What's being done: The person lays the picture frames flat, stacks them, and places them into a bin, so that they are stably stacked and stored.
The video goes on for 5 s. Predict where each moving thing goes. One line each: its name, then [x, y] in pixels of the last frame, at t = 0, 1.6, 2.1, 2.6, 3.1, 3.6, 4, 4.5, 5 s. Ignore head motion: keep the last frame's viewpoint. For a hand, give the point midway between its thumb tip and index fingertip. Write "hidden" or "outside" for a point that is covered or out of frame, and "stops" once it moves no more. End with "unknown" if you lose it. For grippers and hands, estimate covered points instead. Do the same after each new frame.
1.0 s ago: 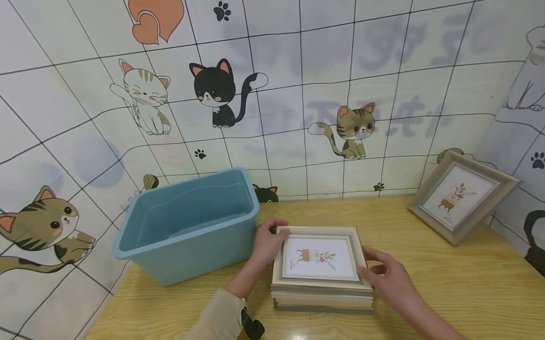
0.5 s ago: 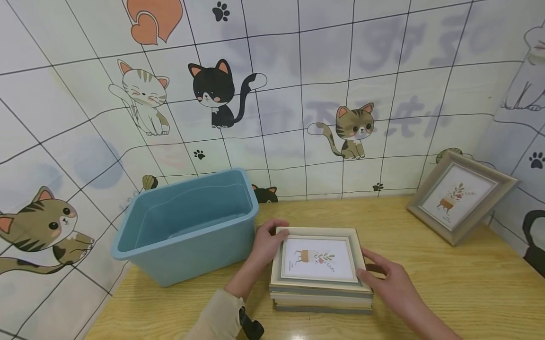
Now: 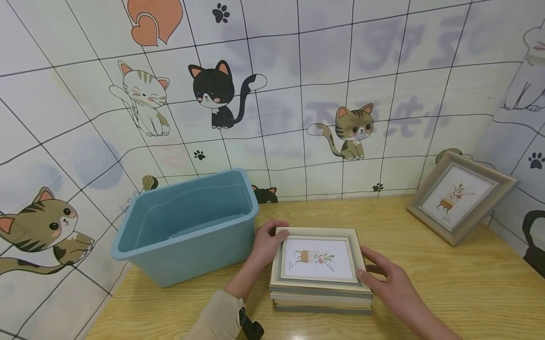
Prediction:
silver picture frame: [459, 197] hidden hidden hidden [444, 206] [422, 206] [396, 215] [358, 237] [338, 255]
left hand: [291, 229] [291, 228] [291, 228] [291, 228] [291, 229] [291, 226] [298, 211] [311, 206] [316, 200]

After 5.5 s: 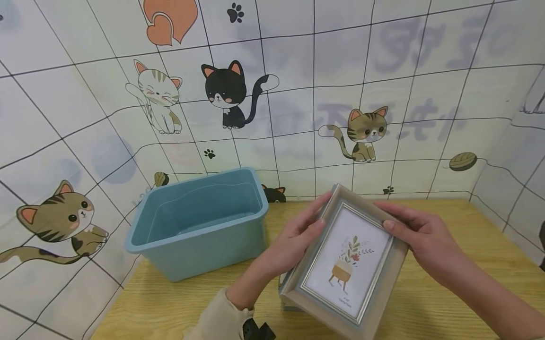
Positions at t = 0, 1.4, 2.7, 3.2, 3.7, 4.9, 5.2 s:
silver picture frame: [347, 261] [361, 242] [333, 256] [327, 254] stops
left hand: [332, 207] [319, 230] [302, 221] [300, 220] [299, 221] [299, 223] [305, 217]
right hand: [382, 213] [408, 212] [385, 263] [378, 264] [376, 266] [375, 264] [380, 255]

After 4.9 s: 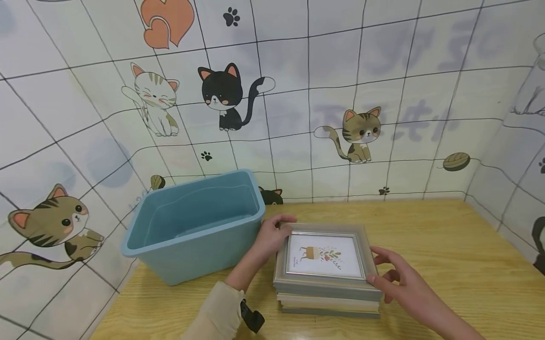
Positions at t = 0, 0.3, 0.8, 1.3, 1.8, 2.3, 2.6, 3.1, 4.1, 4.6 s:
blue plastic bin: [198, 226] [198, 226] [198, 226] [198, 226] [198, 224] [204, 223] [214, 221] [220, 219] [236, 208] [246, 205]
left hand: [297, 223] [303, 218] [249, 203] [162, 214] [142, 222] [145, 222] [157, 220] [164, 216] [183, 201] [196, 195]
right hand: [373, 263] [378, 253] [350, 213] [282, 184] [255, 190] [262, 194] [271, 191] [276, 189] [289, 185] [299, 184]

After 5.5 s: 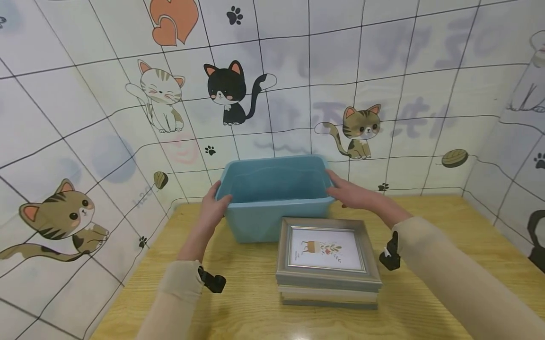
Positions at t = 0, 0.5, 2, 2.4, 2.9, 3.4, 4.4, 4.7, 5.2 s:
blue plastic bin: [276, 197] [290, 196] [301, 193] stops
left hand: [226, 188] [238, 187] [244, 199] [273, 231] [282, 231] [288, 233] [290, 238] stops
right hand: [328, 178] [341, 178] [382, 194] [374, 224] [368, 235] stops

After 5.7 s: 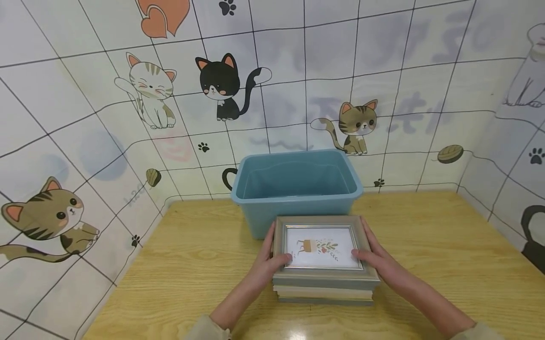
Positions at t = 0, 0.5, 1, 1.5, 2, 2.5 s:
silver picture frame: [322, 247] [321, 249] [324, 255] [324, 257] [323, 257] [318, 258]
stack of cream and gray picture frames: [324, 291] [324, 291] [325, 297] [325, 300] [323, 300] [317, 302]

